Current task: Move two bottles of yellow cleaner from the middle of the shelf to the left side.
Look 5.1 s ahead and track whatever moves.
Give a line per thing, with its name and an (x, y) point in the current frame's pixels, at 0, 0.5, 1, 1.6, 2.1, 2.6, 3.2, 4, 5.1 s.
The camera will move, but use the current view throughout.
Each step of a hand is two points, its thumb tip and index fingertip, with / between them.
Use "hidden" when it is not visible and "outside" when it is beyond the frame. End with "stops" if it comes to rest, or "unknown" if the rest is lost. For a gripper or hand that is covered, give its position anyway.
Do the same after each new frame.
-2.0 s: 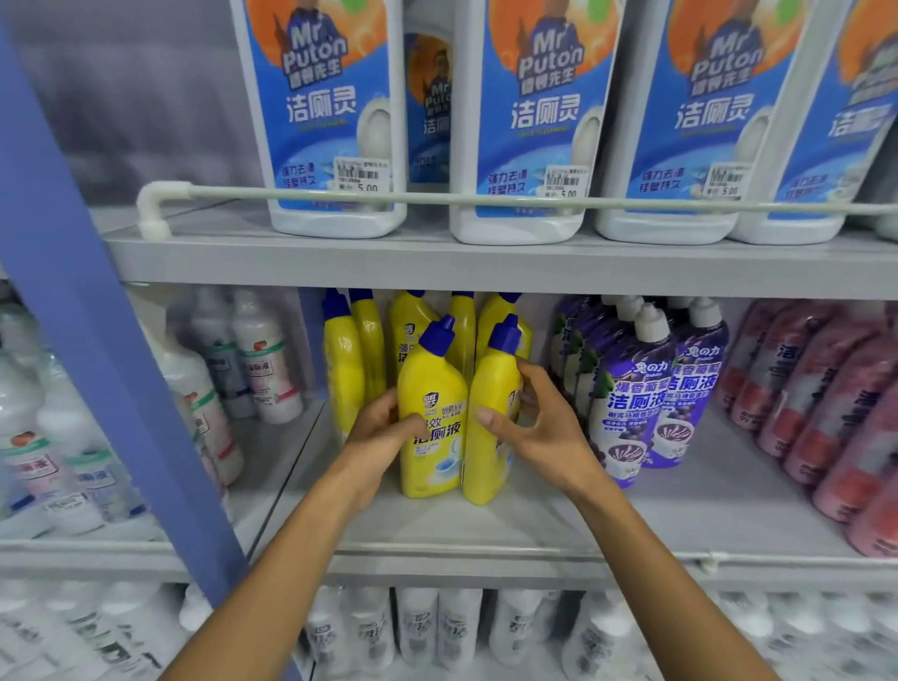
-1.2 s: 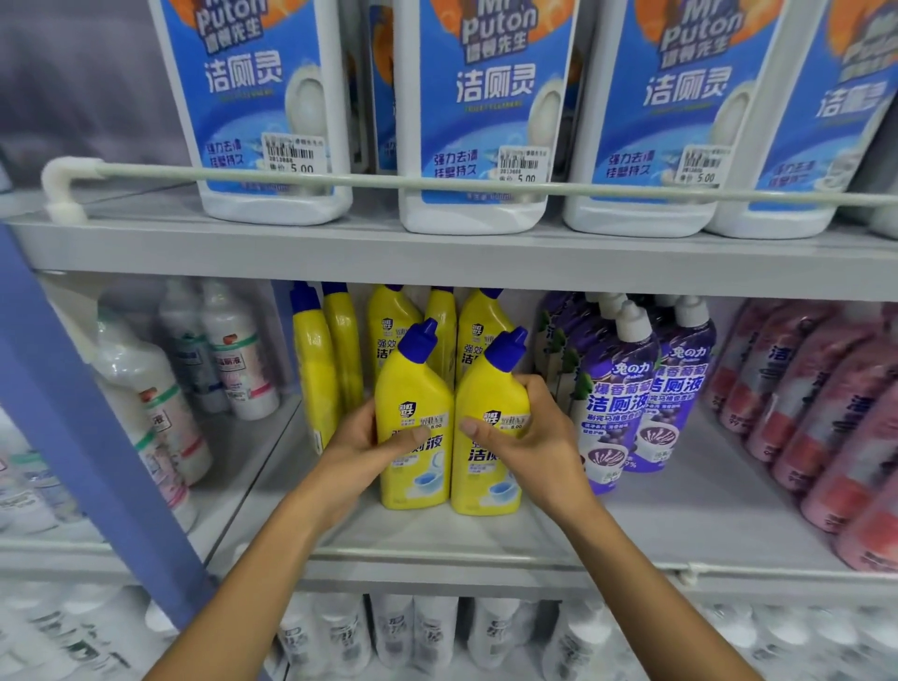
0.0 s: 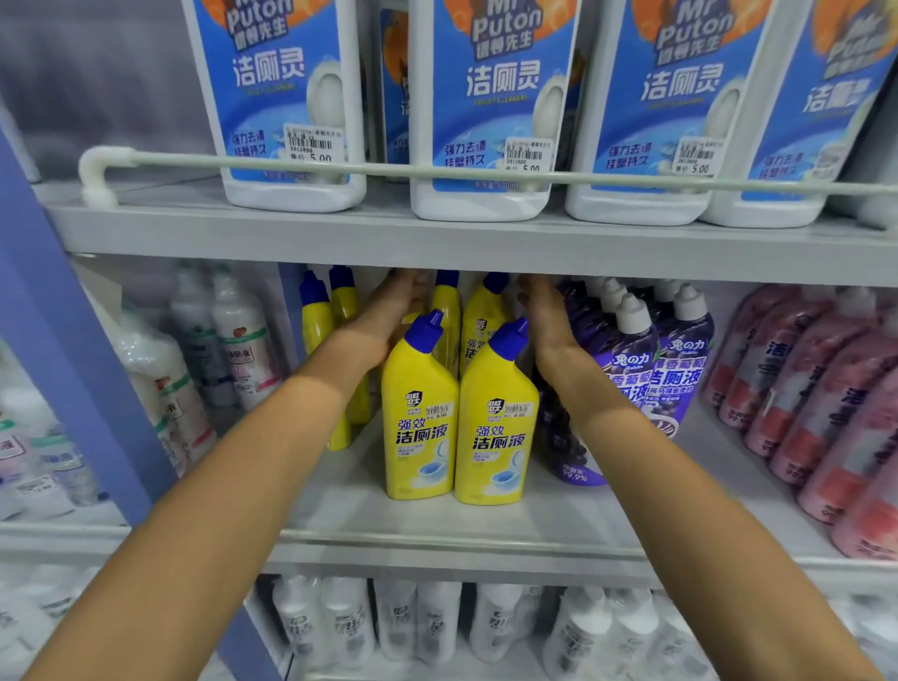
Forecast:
yellow cleaner bottle with blue cap: (420, 417) (420, 417) (420, 417) (420, 417) (420, 417) (420, 418) (431, 373) (427, 361) (417, 354)
yellow cleaner bottle with blue cap: (495, 421) (495, 421) (495, 421) (495, 421) (495, 421) (496, 423) (496, 374) (486, 363) (479, 358)
yellow cleaner bottle with blue cap: (446, 316) (451, 327) (439, 325) (429, 340) (438, 352) (439, 354) (453, 323) (446, 314) (403, 305)
yellow cleaner bottle with blue cap: (484, 317) (484, 322) (486, 328) (483, 335) (492, 343) (489, 348) (486, 312) (473, 306) (462, 307)
left hand: (423, 260)/(437, 281) (455, 320)/(453, 299) (426, 320)/(444, 300) (409, 341)/(413, 322) (399, 348)/(413, 338) (441, 434)/(414, 383) (450, 395)/(428, 357) (445, 375)/(416, 340) (436, 378)/(409, 348)
right hand: (529, 265)/(507, 280) (480, 316)/(501, 309) (484, 327)/(500, 329) (492, 346)/(487, 336) (512, 354)/(500, 345) (479, 444)/(515, 385) (477, 383)/(509, 351) (470, 367)/(493, 339) (468, 369)/(489, 351)

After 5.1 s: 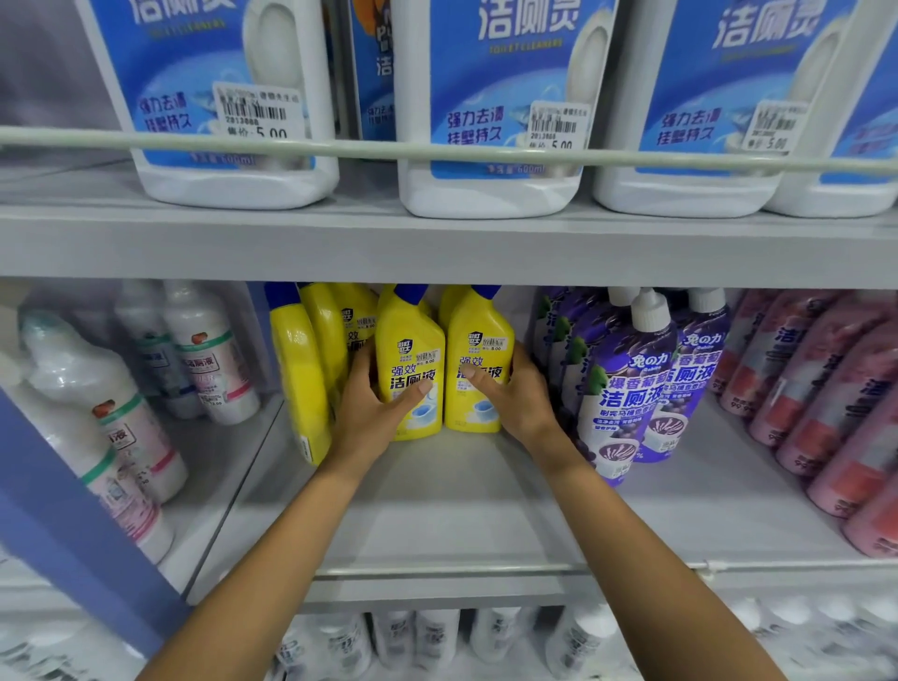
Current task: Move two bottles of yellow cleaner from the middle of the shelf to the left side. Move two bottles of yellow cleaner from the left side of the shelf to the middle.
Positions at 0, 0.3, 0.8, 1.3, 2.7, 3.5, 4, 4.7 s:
yellow cleaner bottle with blue cap: (410, 365) (408, 363) (397, 370) (290, 402) stops
yellow cleaner bottle with blue cap: (478, 362) (477, 360) (476, 362) (471, 304) stops
yellow cleaner bottle with blue cap: (302, 376) (302, 376) (302, 376) (302, 376) (204, 405) (352, 436) (341, 436) (377, 462)
yellow cleaner bottle with blue cap: (327, 344) (327, 344) (327, 344) (327, 344) (321, 362) (454, 413) (459, 415) (473, 418)
left hand: (428, 381)/(396, 347) (422, 377)/(400, 349) (418, 371)/(404, 356) (281, 366)/(326, 366) (290, 381)/(233, 363) (433, 402)/(371, 365) (405, 399)/(360, 379) (447, 443)/(396, 388)
right hand: (462, 368)/(484, 346) (464, 373)/(488, 344) (465, 371)/(484, 346) (538, 370)/(505, 363) (309, 340)/(334, 315) (464, 357)/(460, 328) (439, 371)/(480, 346) (457, 409)/(490, 361)

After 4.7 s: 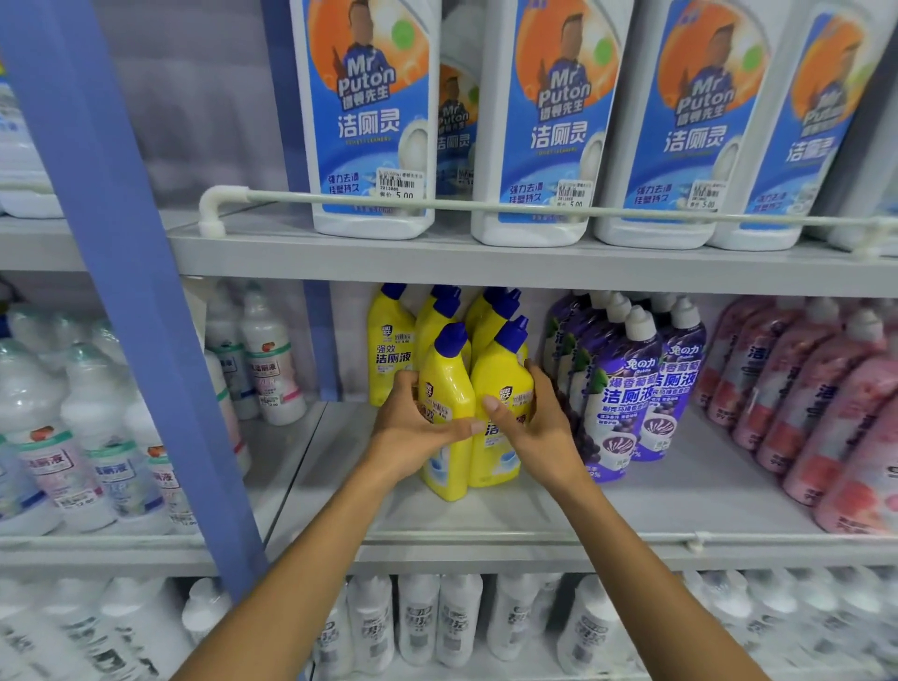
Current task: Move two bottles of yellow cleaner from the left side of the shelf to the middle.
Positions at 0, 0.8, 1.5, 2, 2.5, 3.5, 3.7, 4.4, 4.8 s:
yellow cleaner bottle with blue cap: (438, 323) (438, 323) (438, 323) (438, 323) (438, 323) (438, 323) (519, 305) (497, 301) (486, 299)
yellow cleaner bottle with blue cap: (492, 326) (492, 326) (492, 326) (492, 326) (492, 326) (492, 326) (490, 319) (479, 315) (474, 313)
yellow cleaner bottle with blue cap: (446, 414) (463, 378) (531, 357) (531, 357) (531, 357) (531, 357) (517, 331) (496, 323) (486, 322)
yellow cleaner bottle with blue cap: (498, 410) (500, 380) (500, 379) (501, 382) (501, 383) (500, 380) (496, 379) (488, 380) (480, 378)
yellow cleaner bottle with blue cap: (391, 347) (391, 347) (417, 333) (399, 351) (390, 372) (463, 398) (453, 396) (443, 395) (435, 394)
left hand: (478, 428)/(433, 386) (486, 375)/(403, 365) (412, 310)/(412, 326) (397, 341)/(376, 314) (386, 358)/(364, 351) (480, 411)/(438, 360) (471, 413)/(436, 365) (461, 424)/(427, 376) (451, 424)/(421, 379)
right hand: (487, 399)/(512, 363) (501, 377)/(522, 353) (497, 378)/(519, 348) (500, 376)/(522, 344) (501, 379)/(521, 347) (516, 351)/(518, 339) (520, 336)/(515, 330) (519, 342)/(487, 350) (512, 341)/(476, 350)

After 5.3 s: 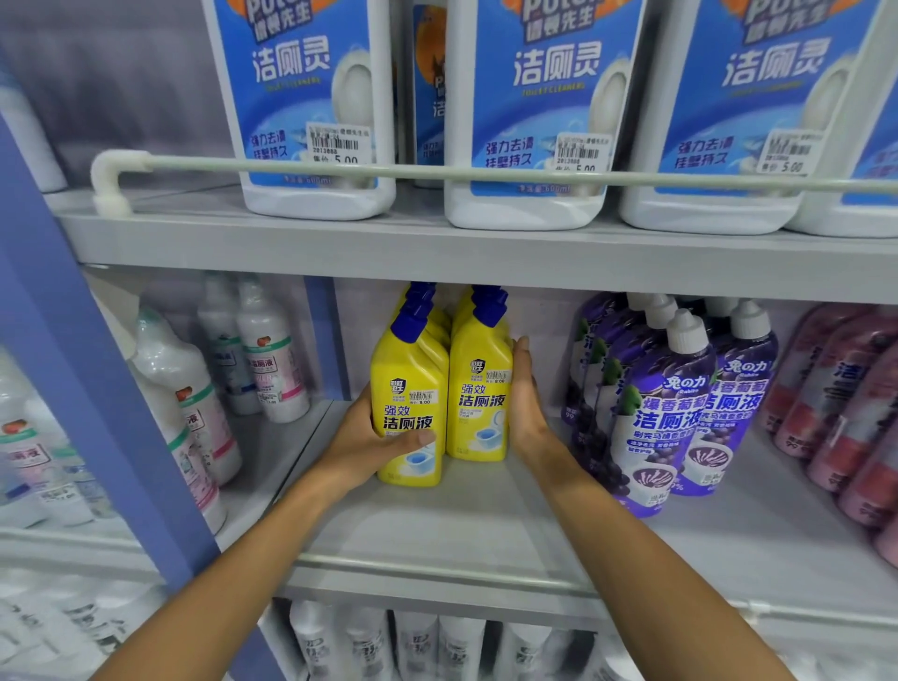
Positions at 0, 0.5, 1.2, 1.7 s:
yellow cleaner bottle with blue cap: (420, 299) (402, 299) stops
yellow cleaner bottle with blue cap: (474, 309) (458, 309) stops
yellow cleaner bottle with blue cap: (432, 331) (407, 327) (389, 327) (350, 340)
left hand: (428, 438)/(414, 395) (420, 429)/(404, 390) (420, 437)/(400, 395) (410, 421)/(381, 381)
right hand: (518, 343)/(479, 350) (503, 341)/(464, 349) (453, 384)/(481, 360) (455, 386)/(483, 381)

